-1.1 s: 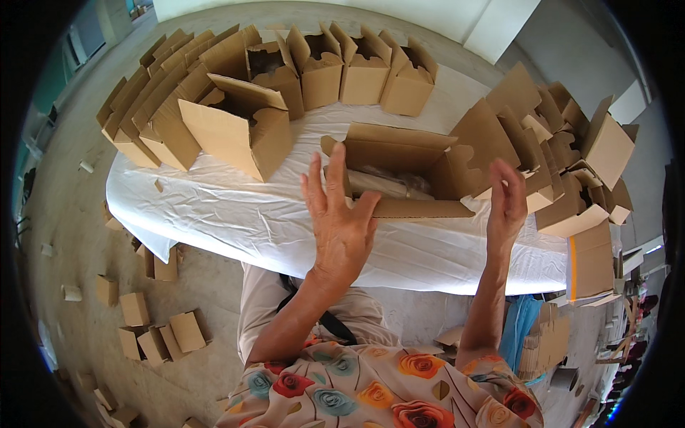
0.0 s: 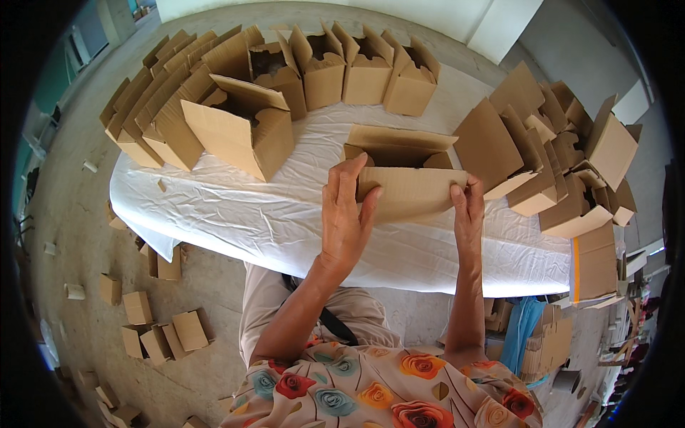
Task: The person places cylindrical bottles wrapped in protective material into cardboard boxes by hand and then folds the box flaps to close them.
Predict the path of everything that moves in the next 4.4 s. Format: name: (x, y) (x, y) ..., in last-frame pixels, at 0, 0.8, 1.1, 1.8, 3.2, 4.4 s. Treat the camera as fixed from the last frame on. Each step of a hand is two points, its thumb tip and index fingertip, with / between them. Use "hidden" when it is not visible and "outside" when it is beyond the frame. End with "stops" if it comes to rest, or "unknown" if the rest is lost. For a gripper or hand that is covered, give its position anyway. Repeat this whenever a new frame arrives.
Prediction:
brown cardboard box: (405, 180) (401, 186) (397, 179) (362, 104) (368, 101) (368, 101)
brown cardboard box: (496, 150) (496, 150) (496, 150) (496, 150) (431, 184) (422, 184)
brown cardboard box: (536, 177) (536, 177) (536, 177) (536, 177) (536, 177) (516, 181)
left hand: (375, 188)/(365, 156) (356, 182)/(358, 156) (342, 181)/(333, 155) (329, 194)/(326, 170) (410, 196)/(393, 191) (408, 235)/(364, 166)
right hand: (454, 188)/(456, 174) (434, 217)/(445, 174) (425, 219)/(446, 176) (406, 128)/(415, 99) (477, 209)/(482, 202) (533, 198)/(537, 195)

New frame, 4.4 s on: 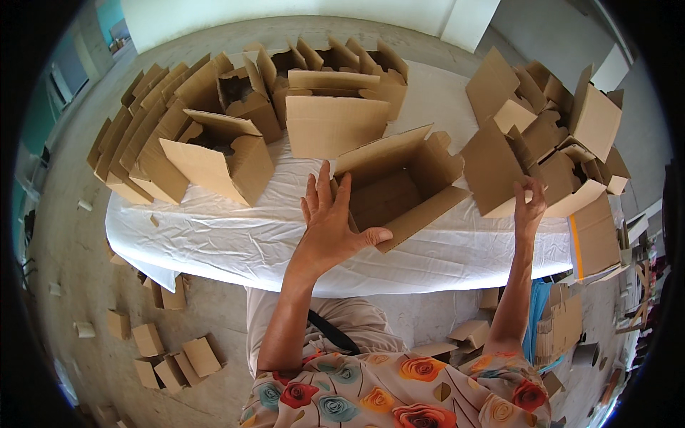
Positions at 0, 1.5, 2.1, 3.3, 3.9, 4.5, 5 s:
brown cardboard box: (400, 188) (397, 192) (392, 191) (379, 194) (384, 191) (364, 196) (319, 168)
plastic-wrapped white bottle: hidden hidden (450, 155) (378, 206) (381, 176) hidden hidden
left hand: (391, 242)/(341, 180) (398, 232)/(344, 175) (390, 218)/(344, 175) (330, 210)/(303, 176) (347, 208)/(325, 169) (307, 185)/(297, 164) (311, 203)/(303, 173)
right hand: (519, 184)/(522, 179) (500, 148)/(496, 140) (452, 173)/(468, 114) (448, 208)/(439, 179) (427, 170)/(432, 141) (399, 227)/(408, 181) (349, 189)/(368, 144)

